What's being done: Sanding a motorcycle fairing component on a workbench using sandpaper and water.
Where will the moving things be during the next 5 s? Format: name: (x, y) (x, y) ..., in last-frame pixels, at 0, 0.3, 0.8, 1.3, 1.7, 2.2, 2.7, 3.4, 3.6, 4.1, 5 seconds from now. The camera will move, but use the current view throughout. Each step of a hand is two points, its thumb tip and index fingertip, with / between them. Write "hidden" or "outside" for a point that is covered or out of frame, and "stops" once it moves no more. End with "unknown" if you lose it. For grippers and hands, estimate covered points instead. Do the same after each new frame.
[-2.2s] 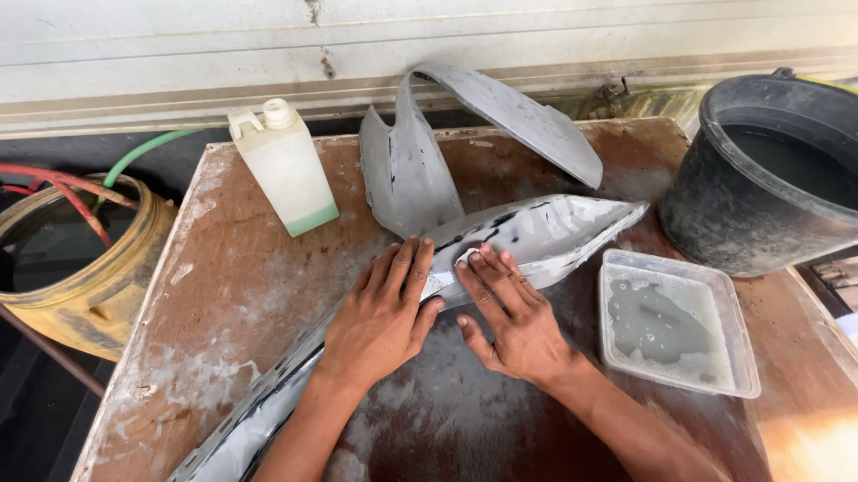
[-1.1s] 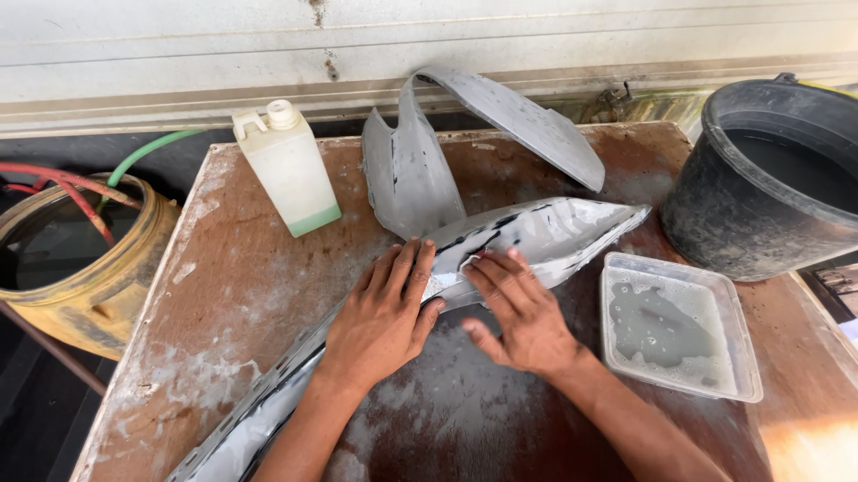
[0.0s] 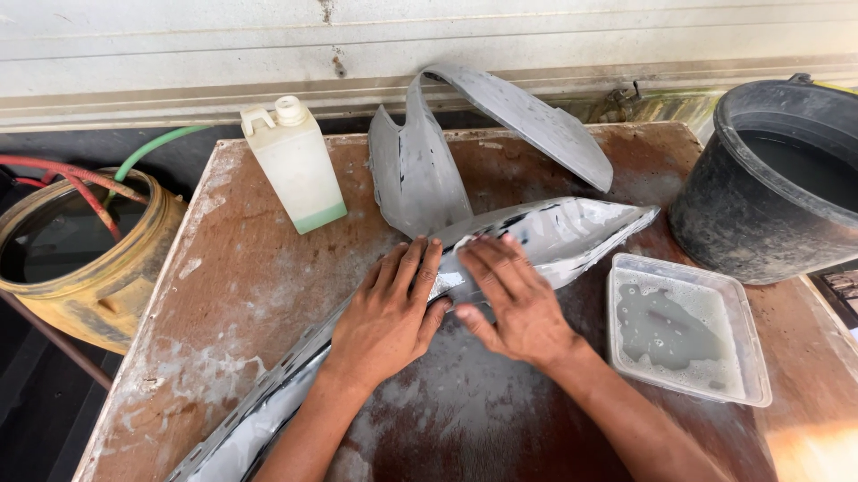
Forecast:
small folded piece of sandpaper: (466, 245) (465, 246) (494, 231) (478, 237) (470, 243) (484, 237) (491, 234) (491, 228) (483, 239) (481, 235) (475, 237)
right hand: (453, 306)/(458, 251) (449, 315)/(458, 253) (477, 286)/(487, 232) (455, 304)/(467, 245) (450, 314)/(461, 252) (465, 289)/(476, 238) (465, 290)/(480, 238) (466, 287)/(483, 232) (462, 293)/(473, 242) (458, 302)/(471, 246) (466, 299)/(468, 244)

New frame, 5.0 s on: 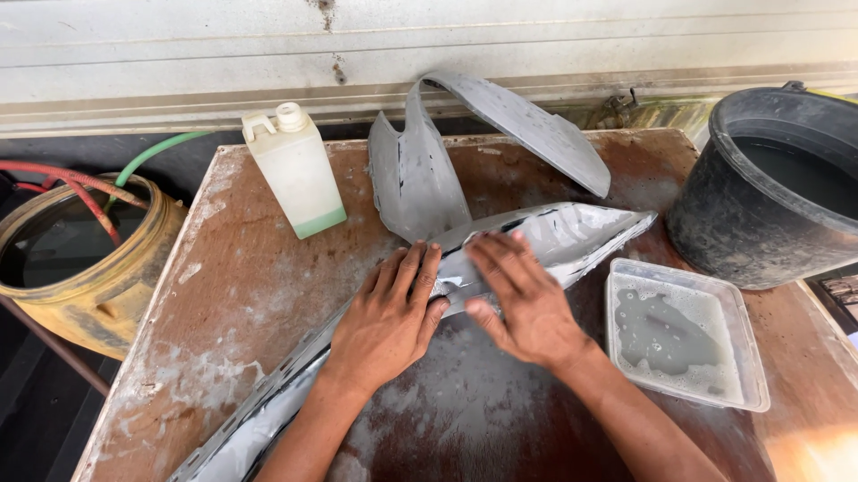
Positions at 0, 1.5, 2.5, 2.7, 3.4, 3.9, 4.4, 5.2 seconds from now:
small folded piece of sandpaper: (475, 241) (488, 232) (490, 233) (462, 253) (460, 255) (469, 250) (493, 236) (485, 239)
right hand: (465, 303)/(467, 248) (468, 292)/(481, 243) (476, 281)/(488, 233) (443, 323)/(453, 261) (441, 323)/(448, 264) (456, 310)/(461, 257) (479, 281)/(489, 234) (464, 302)/(476, 246)

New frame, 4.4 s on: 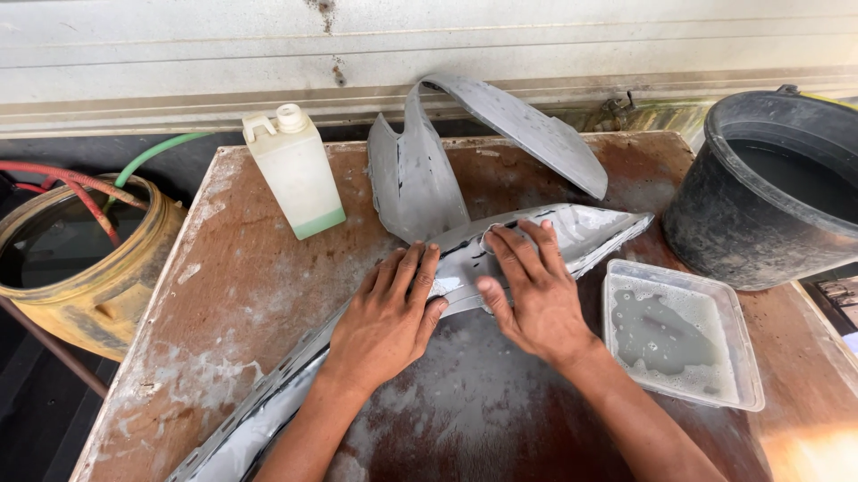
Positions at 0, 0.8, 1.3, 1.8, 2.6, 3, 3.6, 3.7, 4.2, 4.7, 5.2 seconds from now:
small folded piece of sandpaper: (492, 236) (484, 239) (461, 253) (492, 235) (495, 235) (489, 242) (490, 244) (495, 238) (463, 262) (494, 232) (455, 263)
right hand: (479, 281)/(488, 234) (463, 302)/(475, 246) (446, 324)/(451, 259) (479, 284)/(488, 234) (472, 293)/(485, 238) (463, 298)/(475, 245) (473, 290)/(479, 243) (472, 292)/(485, 242) (448, 327)/(454, 268) (478, 287)/(489, 234) (441, 340)/(445, 270)

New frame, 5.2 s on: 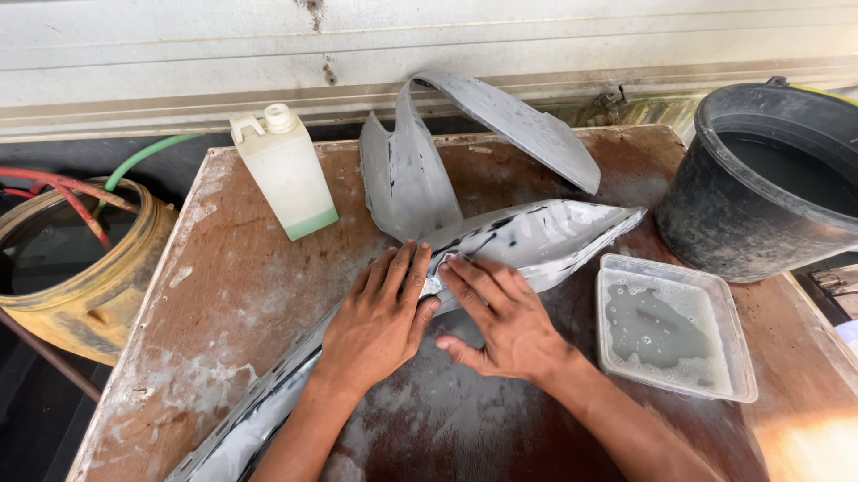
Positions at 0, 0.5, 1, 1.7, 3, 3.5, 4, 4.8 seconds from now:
small folded piece of sandpaper: (448, 262) (477, 232) (447, 260) (456, 253) (455, 256) (479, 243) (459, 254) (458, 256)
right hand: (435, 340)/(439, 269) (462, 293)/(474, 237) (434, 332)/(441, 269) (443, 324)/(448, 262) (438, 328)/(445, 266) (464, 298)/(474, 243) (441, 325)/(452, 262) (450, 323)/(452, 262)

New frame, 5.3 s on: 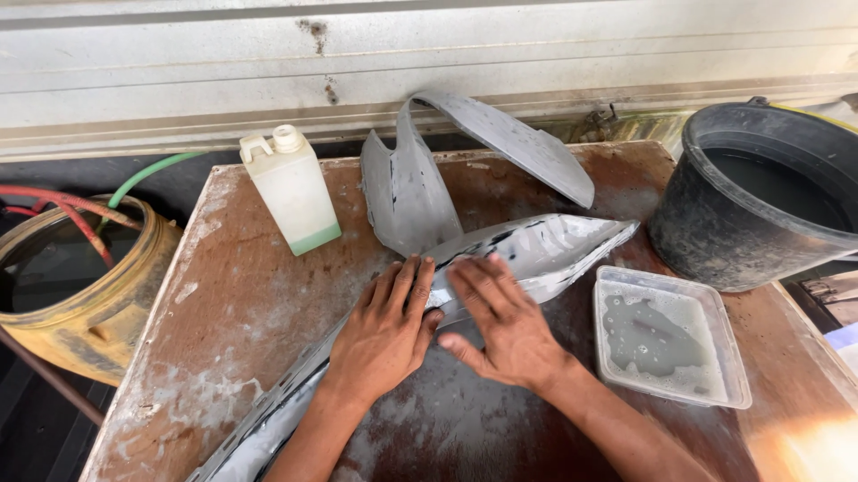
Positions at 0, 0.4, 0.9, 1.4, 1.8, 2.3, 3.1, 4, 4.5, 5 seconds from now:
small folded piece of sandpaper: (457, 265) (459, 261) (482, 250) (453, 270) (461, 266) (479, 252) (475, 250) (464, 272) (478, 252) (456, 279)
right hand: (442, 338)/(453, 272) (445, 334)/(453, 267) (463, 309)/(480, 251) (444, 343)/(445, 276) (451, 327)/(455, 270) (468, 304)/(476, 253) (463, 313)/(469, 257) (466, 337)/(456, 280) (469, 317)/(472, 257) (446, 349)/(451, 287)

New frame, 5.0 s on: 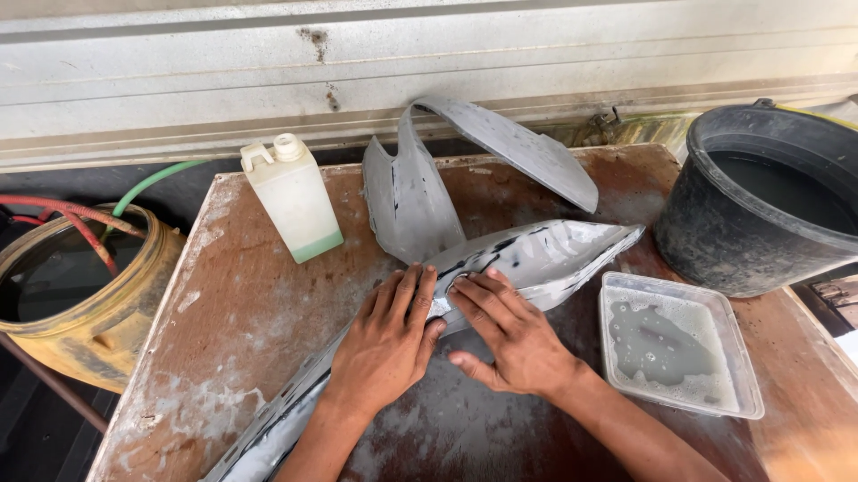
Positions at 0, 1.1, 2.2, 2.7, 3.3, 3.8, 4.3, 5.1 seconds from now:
small folded piece of sandpaper: (457, 283) (459, 282) (464, 284) (485, 258) (473, 269) (482, 262) (463, 271) (482, 265)
right hand: (448, 352)/(452, 291) (449, 353)/(455, 288) (459, 340)/(453, 285) (472, 313)/(481, 259) (466, 326)/(464, 274) (464, 323)/(470, 265) (454, 336)/(458, 278) (469, 312)/(476, 267)

